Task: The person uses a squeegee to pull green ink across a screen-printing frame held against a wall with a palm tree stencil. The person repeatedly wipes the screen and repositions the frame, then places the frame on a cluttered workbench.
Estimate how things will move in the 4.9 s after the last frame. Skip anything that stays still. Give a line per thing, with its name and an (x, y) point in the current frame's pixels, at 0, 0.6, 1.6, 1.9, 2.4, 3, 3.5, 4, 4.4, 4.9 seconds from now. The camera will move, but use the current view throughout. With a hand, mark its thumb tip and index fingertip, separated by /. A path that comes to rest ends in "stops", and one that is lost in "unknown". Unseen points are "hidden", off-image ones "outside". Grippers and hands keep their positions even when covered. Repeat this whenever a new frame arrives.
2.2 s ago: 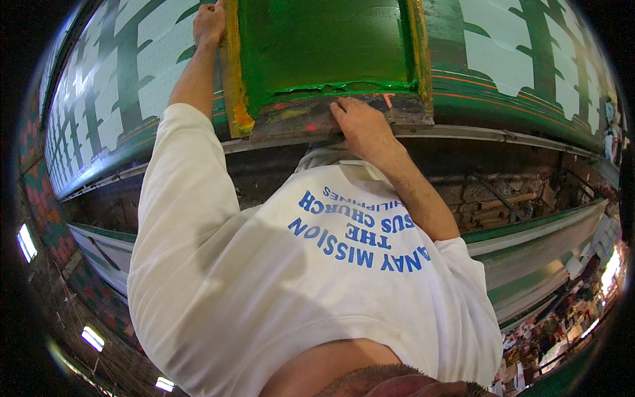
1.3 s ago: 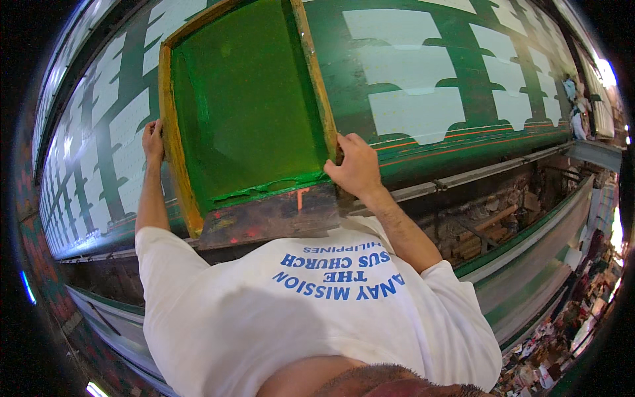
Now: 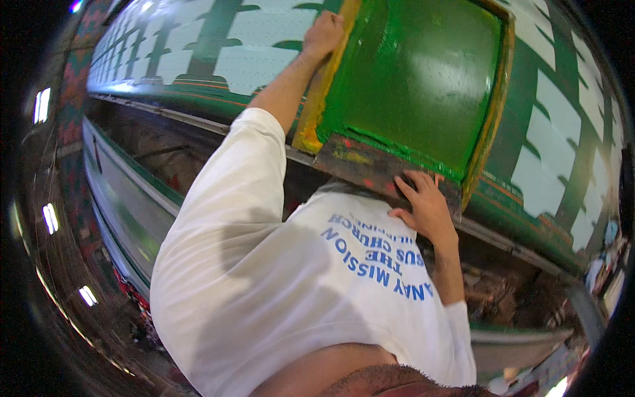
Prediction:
wooden screen-printing frame with green mesh: (417, 74) (412, 96) (412, 74) (412, 73) (409, 69) (411, 82) (417, 85) (415, 94) (415, 92) (415, 68)
dark paint-stained squeegee: (382, 174) (411, 147) (438, 35) (441, 6) (442, 0) (435, 3) (399, 121) (396, 155) (388, 166) (385, 171)
right hand: (409, 200)/(410, 175) (426, 161)/(422, 146) (445, 39)/(443, 33) (447, 10)/(449, 7) (445, 2)/outside (437, 6)/(434, 3) (407, 118)/(405, 115) (411, 167)/(406, 148) (400, 174)/(398, 163) (470, 168)/(487, 160)

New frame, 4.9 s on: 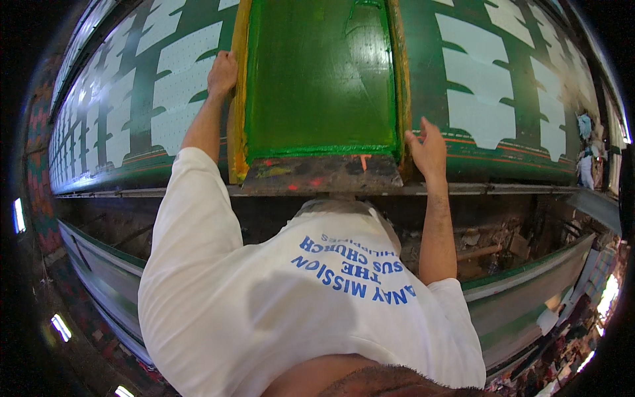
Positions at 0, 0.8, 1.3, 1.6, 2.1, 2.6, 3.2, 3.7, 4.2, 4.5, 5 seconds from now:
wooden screen-printing frame with green mesh: (319, 69) (398, 61) (467, 81) (467, 89) (458, 110) (463, 110) (465, 94) (463, 87) (463, 89) (461, 88) (457, 96)
dark paint-stained squeegee: (322, 174) (404, 169) (471, 177) (468, 180) (462, 176) (473, 153) (475, 108) (469, 20) (475, 17) (473, 12) (477, 94)
left hand: (231, 52)/(227, 55) (283, 30)/(275, 33) (400, 44)/(386, 43) (402, 46)/(387, 44) (392, 46)/(383, 43) (404, 40)/(392, 40) (398, 44)/(388, 45) (400, 46)/(393, 52) (400, 46)/(392, 52) (398, 46)/(390, 52) (392, 41)/(382, 44)
right hand: (401, 134)/(416, 120) (473, 136)/(475, 118) (513, 153)/(516, 139) (511, 156)/(514, 143) (494, 188)/(487, 172) (503, 164)/(495, 153) (489, 116)/(484, 101) (469, 25)/(461, 20) (471, 19)/(466, 14) (467, 16)/(463, 10) (483, 100)/(483, 97)

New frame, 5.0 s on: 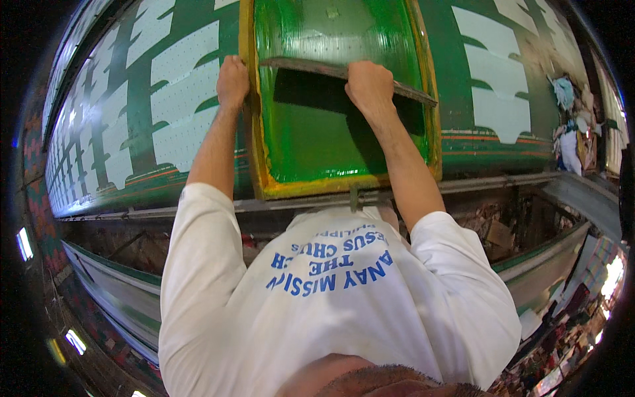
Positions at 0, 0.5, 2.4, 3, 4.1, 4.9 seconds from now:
wooden screen-printing frame with green mesh: (339, 84) (341, 84) (480, 87) (496, 99) (483, 98) (483, 79)
dark paint-stained squeegee: (349, 77) (355, 158) (486, 173) (495, 171) (501, 162) (474, 12)
left hand: (236, 57)/(236, 61) (243, 48)/(237, 49) (393, 33)/(378, 33) (415, 37)/(397, 33) (421, 44)/(414, 41) (422, 43)/(414, 50)
right hand: (355, 83)/(357, 79) (368, 159)/(364, 152) (524, 143)/(526, 129) (532, 152)/(537, 139) (510, 169)/(507, 152) (482, 17)/(478, 13)

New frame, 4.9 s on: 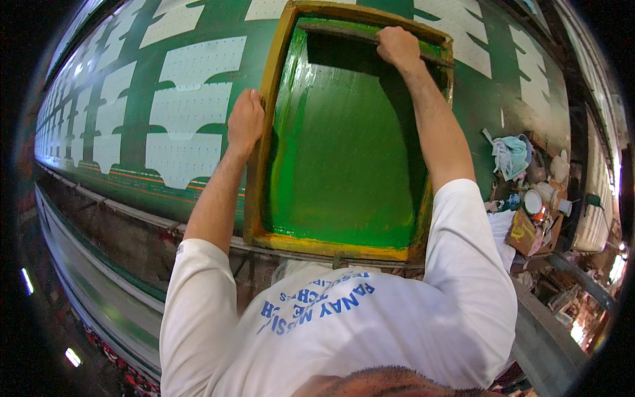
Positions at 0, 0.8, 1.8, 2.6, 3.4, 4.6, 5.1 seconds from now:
wooden screen-printing frame with green mesh: (352, 129) (347, 132) (351, 148) (357, 139) (357, 127) (350, 135) (350, 140)
dark paint-stained squeegee: (377, 43) (375, 50) (341, 101) (331, 238) (355, 192) (377, 53) (362, 187)
left hand: (255, 90)/(255, 97) (256, 90)/(254, 98) (255, 90)/(251, 86) (269, 76)/(267, 77) (262, 88)/(262, 91) (253, 93)/(252, 99) (263, 84)/(259, 84)
right hand: (387, 49)/(384, 43) (385, 58)/(378, 42) (361, 91)/(341, 88) (346, 243)/(341, 230) (373, 200)/(361, 187) (385, 55)/(386, 54) (370, 194)/(371, 194)

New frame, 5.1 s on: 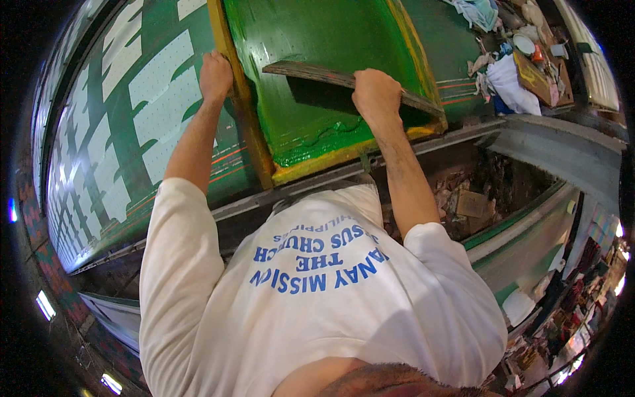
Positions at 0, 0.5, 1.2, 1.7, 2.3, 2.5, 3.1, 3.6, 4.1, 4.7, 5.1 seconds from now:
wooden screen-printing frame with green mesh: (322, 60) (323, 46) (317, 45) (310, 45) (312, 45) (316, 49) (316, 40) (316, 71) (323, 82) (314, 70) (306, 70)
dark paint-stained squeegee: (352, 85) (350, 143) (346, 105) outside (291, 1) (310, 38) outside (319, 37) (340, 114) (338, 155) (336, 164)
left hand: (219, 53)/(217, 57) (221, 48)/(221, 55) (220, 52)/(222, 60) (219, 61)/(220, 70) (218, 61)/(219, 69) (217, 62)/(219, 69) (212, 63)/(218, 70) (207, 70)/(209, 71) (209, 70)/(206, 67) (204, 61)/(203, 63) (192, 69)/(193, 73)
right hand: (363, 87)/(365, 88) (361, 141)/(352, 136) (365, 101)/(350, 98) outside outside (318, 34)/(318, 34) outside outside (366, 114)/(349, 102) (344, 148)/(339, 141) (343, 170)/(329, 151)

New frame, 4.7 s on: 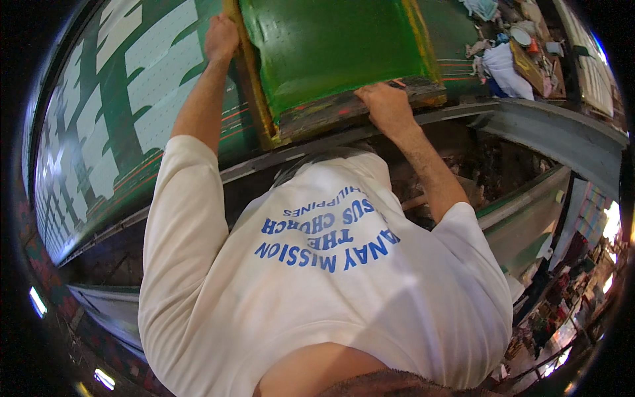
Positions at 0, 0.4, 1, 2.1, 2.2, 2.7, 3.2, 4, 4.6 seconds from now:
wooden screen-printing frame with green mesh: (332, 35) (324, 34) (316, 22) (415, 289) (406, 308) (392, 365) (410, 385) (515, 336) (569, 255)
dark paint-stained squeegee: (359, 107) (356, 117) (344, 123) (307, 302) (302, 306) (319, 325) (359, 360) (508, 314) (557, 244)
left hand: (226, 16)/(222, 20) (213, 21)/(210, 28) (216, 30)/(204, 36) (406, 260)/(446, 224) (418, 294)/(458, 267) (432, 368)/(457, 365) (458, 387)/(472, 383) (549, 317)/(553, 315) (590, 236)/(593, 232)
right hand: (366, 101)/(361, 94) (363, 123)/(350, 103) (413, 74)/(420, 62) (364, 356)/(376, 356) (346, 363)/(354, 363) (295, 376)/(299, 376) (304, 395)/outside (458, 367)/(452, 377) (536, 306)/(533, 313)

